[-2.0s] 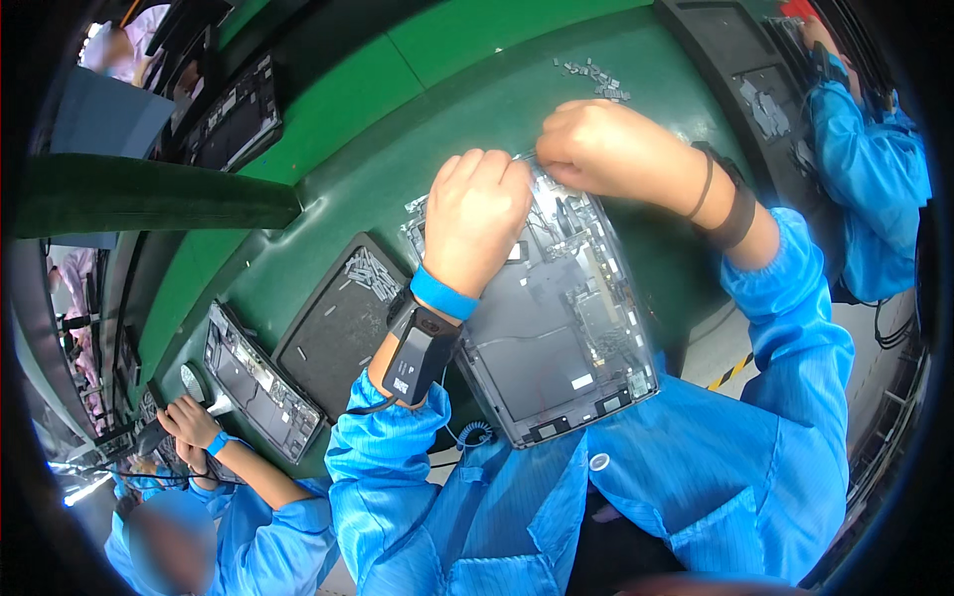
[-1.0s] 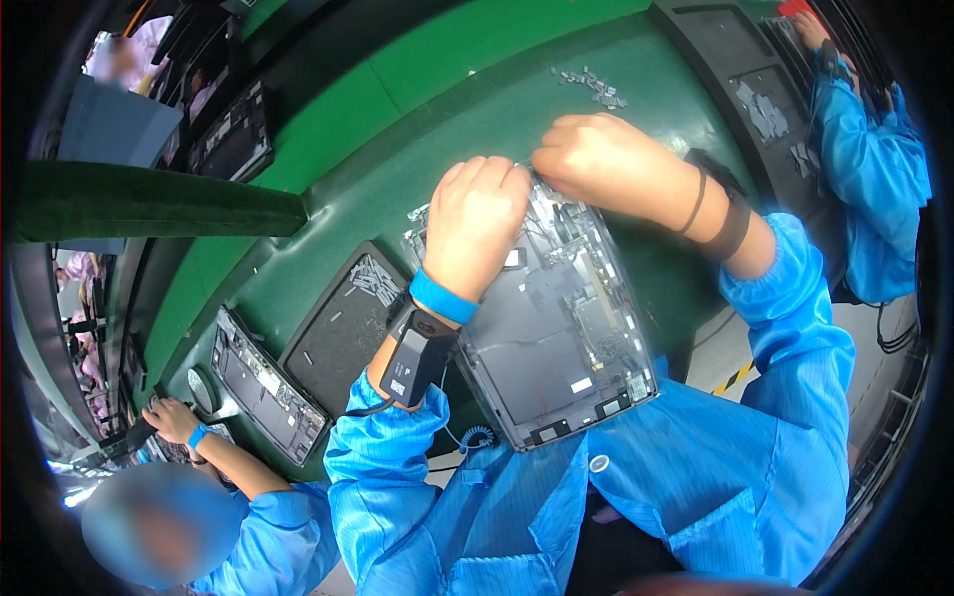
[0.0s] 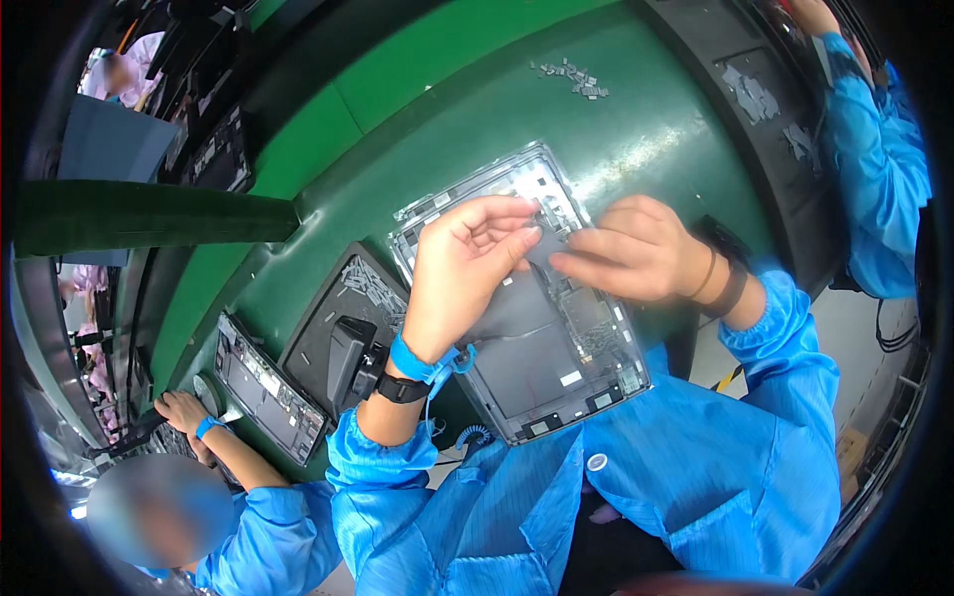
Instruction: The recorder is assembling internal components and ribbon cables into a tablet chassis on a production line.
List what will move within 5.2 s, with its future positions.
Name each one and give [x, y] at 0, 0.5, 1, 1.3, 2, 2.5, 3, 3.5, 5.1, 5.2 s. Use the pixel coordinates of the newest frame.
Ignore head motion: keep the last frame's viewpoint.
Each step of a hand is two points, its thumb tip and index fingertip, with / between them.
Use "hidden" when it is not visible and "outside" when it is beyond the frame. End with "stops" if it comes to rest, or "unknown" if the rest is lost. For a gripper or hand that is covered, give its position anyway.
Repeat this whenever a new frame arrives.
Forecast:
open tablet chassis: [525, 298] [525, 298] [525, 298] [525, 298] [525, 298] [525, 298] [523, 291] [524, 296] [319, 83] [318, 85]
small metal bracket: [534, 222] [550, 234] [549, 250] [550, 262] [537, 224] hidden hidden hidden hidden hidden
left hand: [531, 236]/[530, 210] [545, 249]/[534, 215] [553, 257]/[536, 226] [557, 267]/[539, 230] [535, 231]/[538, 210] [498, 176]/[499, 156] [501, 177]/[514, 156] [503, 177]/[516, 157] [343, 101]/[348, 99] [341, 100]/[346, 99]
right hand: [594, 264]/[565, 255] [574, 219]/[569, 232] [580, 245]/[577, 236] [583, 266]/[578, 245] [609, 267]/[581, 245] [581, 219]/[565, 197] [566, 211]/[553, 199] [578, 223]/[557, 200] outside outside

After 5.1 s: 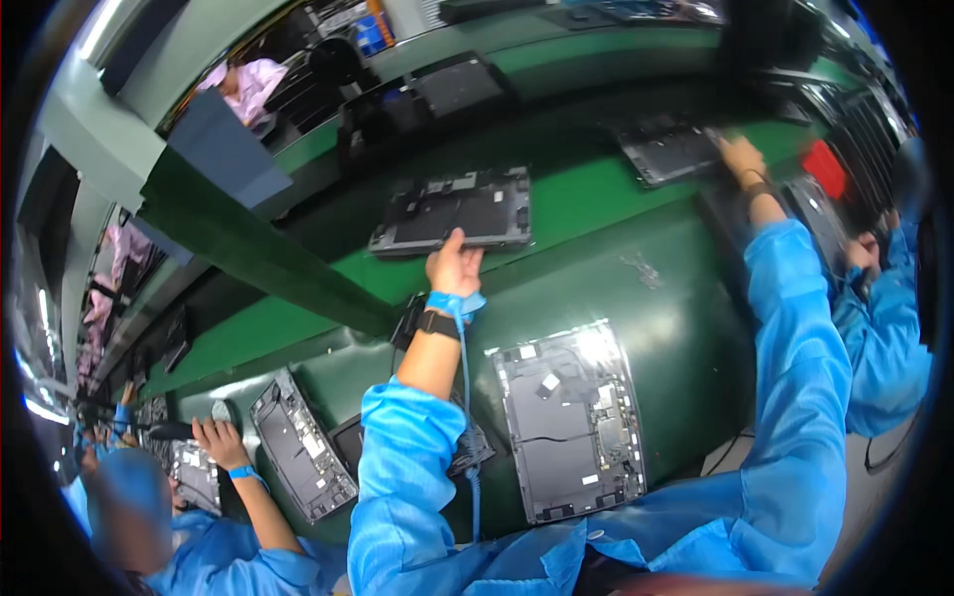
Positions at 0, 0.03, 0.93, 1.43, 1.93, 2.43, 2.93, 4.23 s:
open tablet chassis: [452, 212] [449, 212] [433, 257] stops
open tablet chassis: [671, 152] [669, 150] [620, 282] [558, 422] [563, 430] stops
left hand: [457, 229]/[459, 227] [454, 227]/[456, 225] [631, 313]/[613, 288] [504, 443]/[514, 423] [520, 465]/[513, 436] [524, 474]/[497, 437] [527, 474]/[497, 434] [461, 461]/[456, 451]
right hand: [715, 138]/[727, 141] [717, 141]/[733, 146] [708, 364]/[701, 332] [630, 471]/[647, 407] [616, 373]/[605, 348] [608, 364]/[598, 336] [607, 381]/[589, 365] [665, 269]/[665, 263]

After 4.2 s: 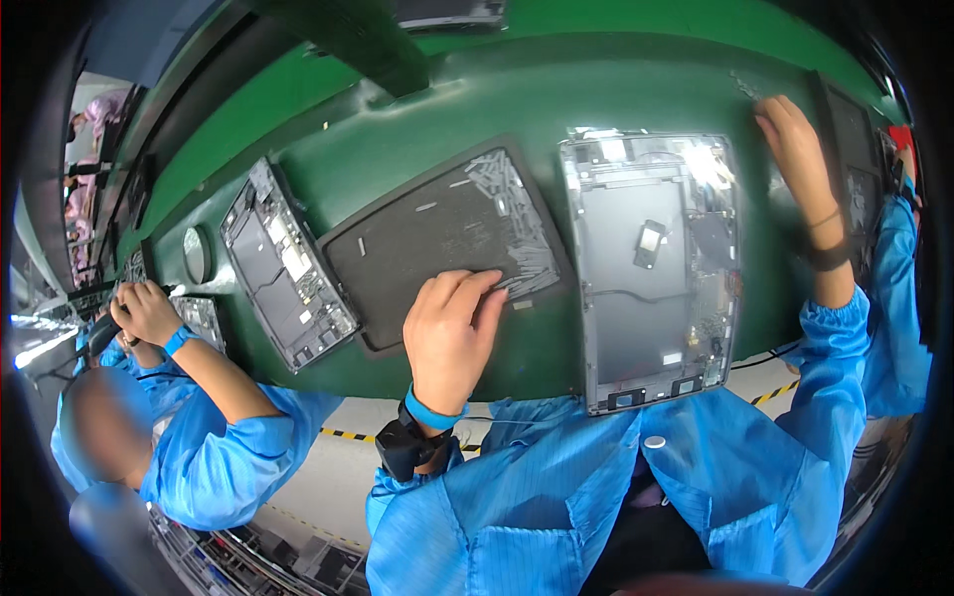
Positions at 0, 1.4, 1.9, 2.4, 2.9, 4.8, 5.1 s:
small metal bracket: hidden [486, 238] [632, 248] [636, 251] [630, 245] [703, 221] hidden
left hand: [494, 292]/[490, 276] [471, 250]/[474, 228] [620, 262]/[627, 239] [619, 265]/[627, 242] [615, 256]/[625, 232] [695, 237]/[669, 179] [709, 211]/[692, 168]
right hand: [762, 118]/[764, 111] [769, 152]/[751, 144] [711, 148]/[715, 145] [713, 152]/[713, 140] [725, 147]/[727, 136] [720, 227]/[708, 204] [747, 190]/[731, 174]

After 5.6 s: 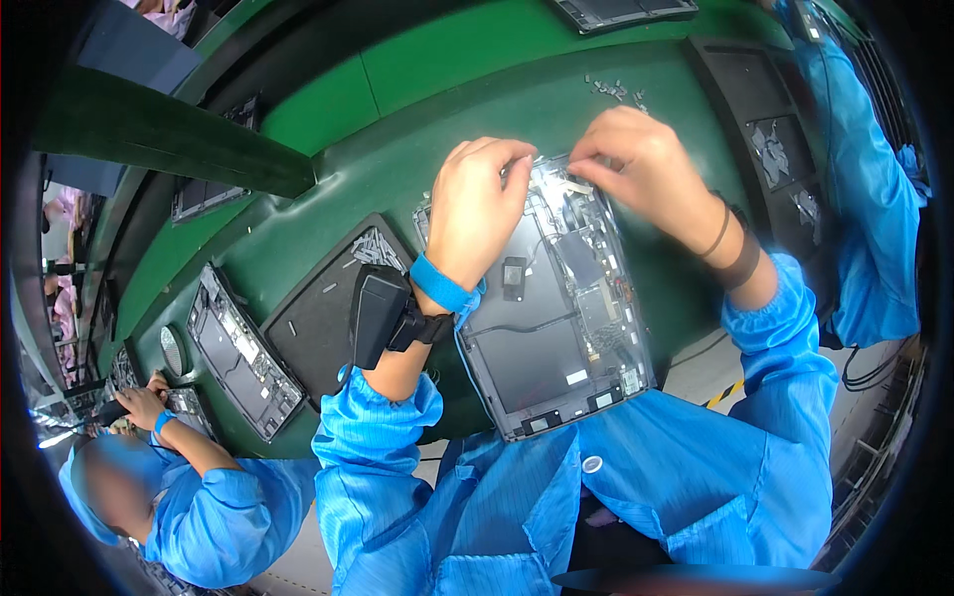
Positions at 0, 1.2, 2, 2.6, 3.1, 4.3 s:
left hand: [522, 161]/[523, 149] [531, 176]/[531, 166] [532, 180]/[530, 167] [531, 180]/[528, 171] [536, 170]/[529, 164] [543, 170]/[535, 166]
right hand: [581, 166]/[584, 154] [567, 163]/[578, 160] [568, 170]/[581, 163] [568, 168]/[577, 163] [595, 160]/[608, 164] [586, 171]/[604, 175]

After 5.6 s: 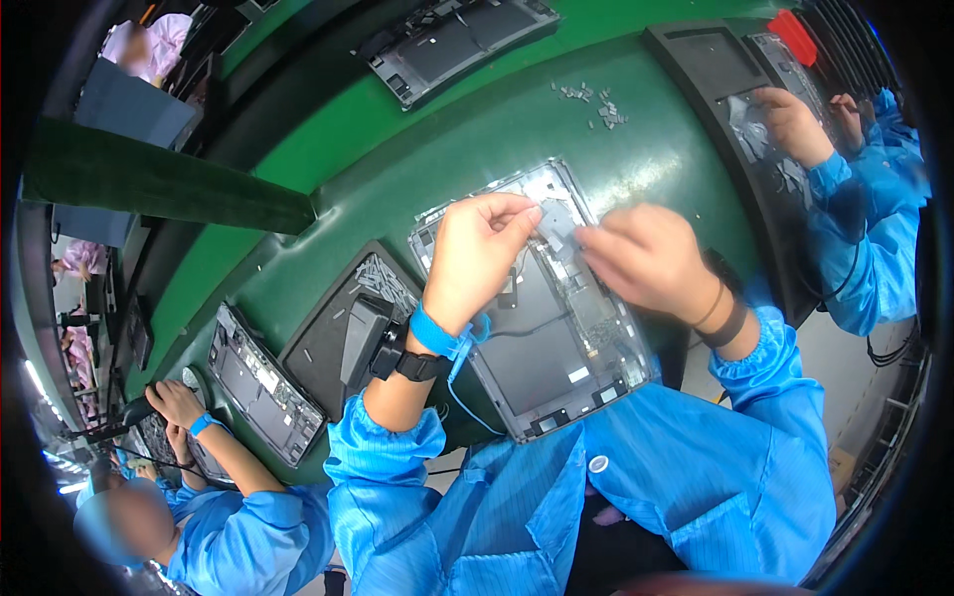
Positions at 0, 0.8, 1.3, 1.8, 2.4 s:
small metal bracket: [537, 209] [556, 212] [535, 200] hidden hidden
left hand: [537, 214]/[536, 206] [551, 224]/[546, 209] [531, 200]/[533, 196] [513, 184]/[514, 170] [501, 186]/[504, 168]
right hand: [594, 251]/[587, 232] [586, 216]/[581, 228] [598, 244]/[575, 220] [571, 217]/[566, 202] [583, 221]/[556, 193]

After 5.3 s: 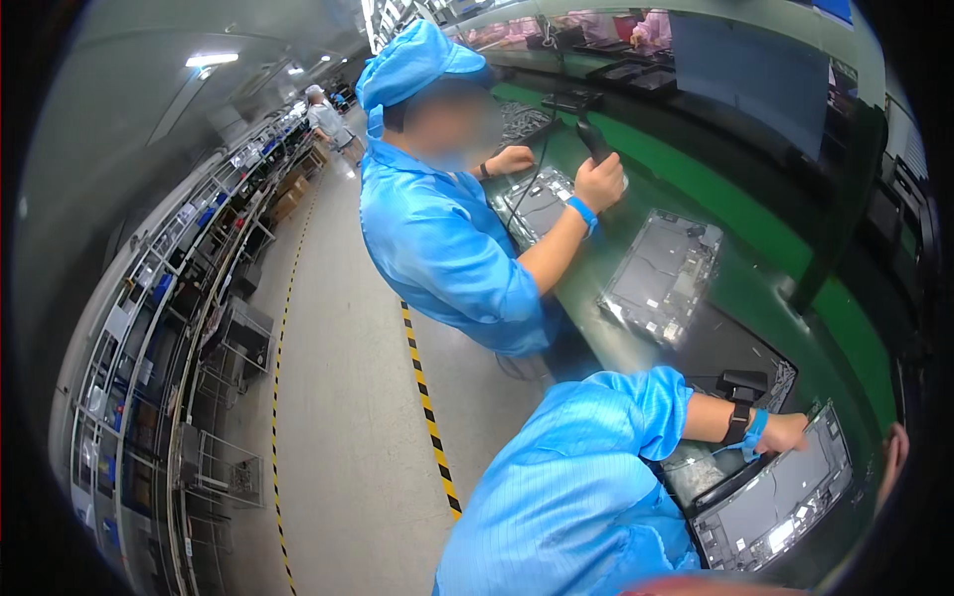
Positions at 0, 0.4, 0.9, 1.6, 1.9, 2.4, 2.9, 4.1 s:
small metal bracket: hidden hidden [765, 375] [764, 373] [764, 373] [764, 372] [777, 485] [812, 473]
left hand: [806, 449]/[800, 448] [778, 437]/[802, 409] [763, 373]/[763, 368] [752, 382]/[755, 374] [755, 380]/[756, 376] [760, 369]/[758, 366] [772, 480]/[775, 475] [806, 472]/[818, 447]

